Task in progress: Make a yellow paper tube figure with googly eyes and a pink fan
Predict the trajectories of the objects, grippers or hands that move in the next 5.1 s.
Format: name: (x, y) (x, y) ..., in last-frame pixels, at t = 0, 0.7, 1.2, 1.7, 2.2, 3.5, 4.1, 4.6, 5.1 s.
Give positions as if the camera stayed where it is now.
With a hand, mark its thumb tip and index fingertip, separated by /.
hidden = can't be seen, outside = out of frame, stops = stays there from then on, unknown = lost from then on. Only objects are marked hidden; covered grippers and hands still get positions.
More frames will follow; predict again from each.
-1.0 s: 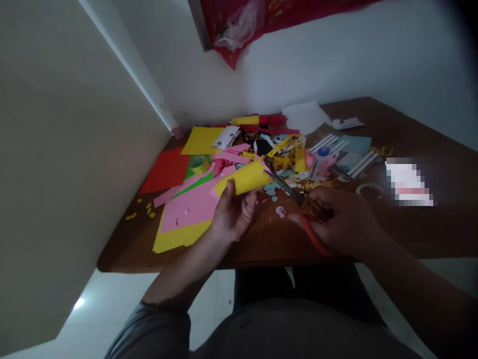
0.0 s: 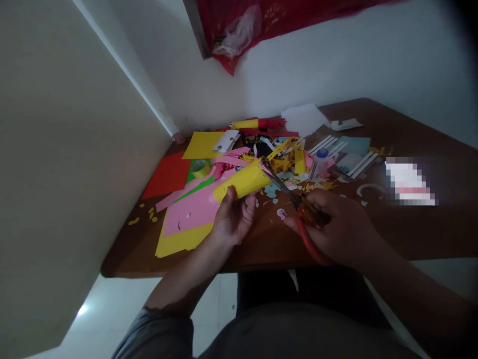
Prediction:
yellow paper tube with pink end: (243, 182) (242, 182) (240, 181) (240, 181) (240, 183) (232, 186) (230, 188) stops
left hand: (231, 181)/(241, 175) (233, 183)/(241, 176) (232, 181)/(238, 174) (233, 182)/(237, 175) (237, 185)/(238, 177) (229, 191)/(230, 173) (228, 203)/(223, 174) (231, 204)/(219, 178) (233, 204)/(221, 179)
right hand: (286, 220)/(313, 221) (284, 216)/(312, 218) (283, 212)/(305, 216) (282, 212)/(308, 216) (283, 214)/(310, 215) (282, 223)/(315, 232) (285, 227)/(317, 235) (284, 230)/(323, 237) (282, 229)/(320, 238)

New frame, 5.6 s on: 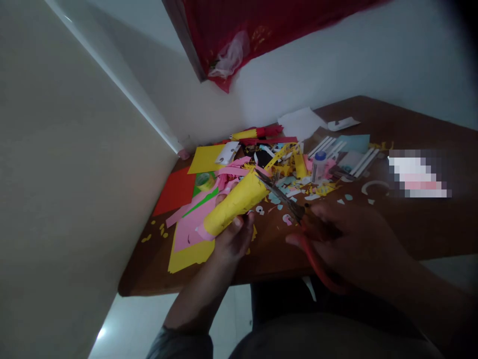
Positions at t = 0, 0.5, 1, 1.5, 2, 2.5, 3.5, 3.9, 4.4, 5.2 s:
yellow paper tube with pink end: (234, 203) (237, 204) (239, 205) (240, 205) (240, 205) (243, 203) (237, 206) (243, 207) (249, 210) (241, 208)
scissors with orange and yellow handles: (300, 216) (303, 214) (305, 214) (305, 213) (306, 212) (311, 198) (312, 217) (312, 221) (307, 220) (308, 220)
left hand: (241, 218)/(225, 193) (245, 217)/(230, 193) (246, 217)/(228, 192) (247, 220)/(228, 194) (247, 219)/(232, 199) (248, 215)/(236, 196) (212, 194)/(237, 195) (236, 191)/(245, 196) (240, 188)/(252, 195) (240, 190)/(245, 195)
right hand: (288, 235)/(326, 241) (286, 232)/(325, 234) (289, 234)/(323, 233) (292, 234)/(326, 234) (292, 233)/(326, 234) (296, 214)/(326, 222) unknown

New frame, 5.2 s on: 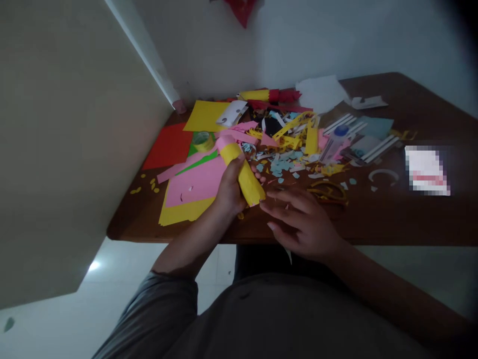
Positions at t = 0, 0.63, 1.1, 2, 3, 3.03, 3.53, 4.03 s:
yellow paper tube with pink end: (241, 173) (242, 172) (241, 172) (243, 173) (253, 173) (256, 173) (275, 177) (275, 179)
left hand: (244, 151)/(247, 160) (250, 152)/(248, 161) (246, 154)/(247, 160) (250, 155)/(250, 162) (249, 151)/(256, 162) (248, 151)/(258, 163) (276, 174)/(273, 164) (285, 190)/(274, 169)
right hand: (273, 221)/(260, 207) (271, 224)/(259, 206) (274, 221)/(260, 199) (275, 223)/(260, 204) (282, 199)/(277, 179) (280, 200)/(276, 178) (281, 209)/(275, 180) (272, 204)/(274, 176)

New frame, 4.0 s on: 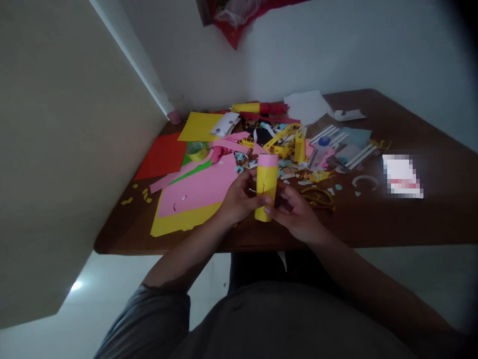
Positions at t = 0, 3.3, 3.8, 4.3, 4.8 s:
yellow paper tube with pink end: (266, 187) (246, 192) (242, 192) (250, 195) (267, 196)
clear glue bottle with blue cap: (319, 155) (319, 155) (305, 140) (314, 132) (339, 125)
left hand: (275, 197)/(265, 178) (244, 169)/(250, 179) (247, 177)/(244, 177) (257, 180)/(253, 182) (276, 181)/(274, 189)
right hand: (264, 211)/(266, 184) (320, 154)/(317, 153) (285, 168)/(290, 161) (304, 154)/(305, 145) (330, 140)/(326, 156)

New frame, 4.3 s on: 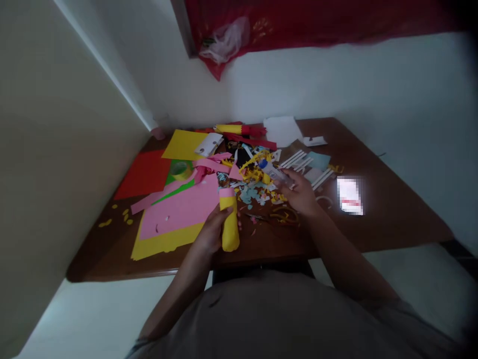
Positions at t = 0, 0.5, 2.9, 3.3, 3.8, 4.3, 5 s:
yellow paper tube with pink end: (229, 219) (244, 220) (256, 239) (257, 242) (253, 246) (243, 245) (205, 243)
left hand: (235, 208)/(233, 207) (251, 209)/(251, 213) (253, 223)/(262, 215) (251, 224)/(264, 216) (243, 223)/(267, 228) (231, 220)/(257, 223) (196, 223)/(208, 223)
right hand: (276, 182)/(278, 173) (292, 175)/(292, 185) unknown

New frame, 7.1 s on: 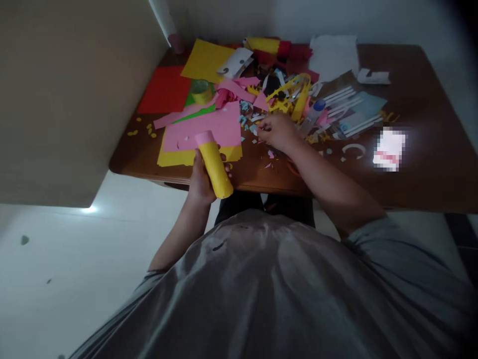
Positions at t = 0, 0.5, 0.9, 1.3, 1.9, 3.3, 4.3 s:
yellow paper tube with pink end: (214, 166) (231, 148) (256, 111) (230, 95) (214, 133) (231, 129) (254, 141)
googly eye: hidden (299, 132) (276, 126) (273, 134) (268, 145) (269, 145) hidden
googly eye: hidden hidden hidden hidden hidden (264, 110) (289, 99)
left hand: (193, 146)/(217, 147) (219, 122)/(235, 129) (257, 94)/(267, 107) (225, 69)/(241, 84) (214, 114)/(228, 122) (228, 107)/(244, 119) (253, 112)/(271, 134)
right hand: (257, 132)/(257, 133) (296, 134)/(297, 129) (278, 134)/(273, 136) (277, 136)/(273, 139) (274, 154)/(270, 158) (263, 112)/(263, 115) (291, 95)/(295, 99)

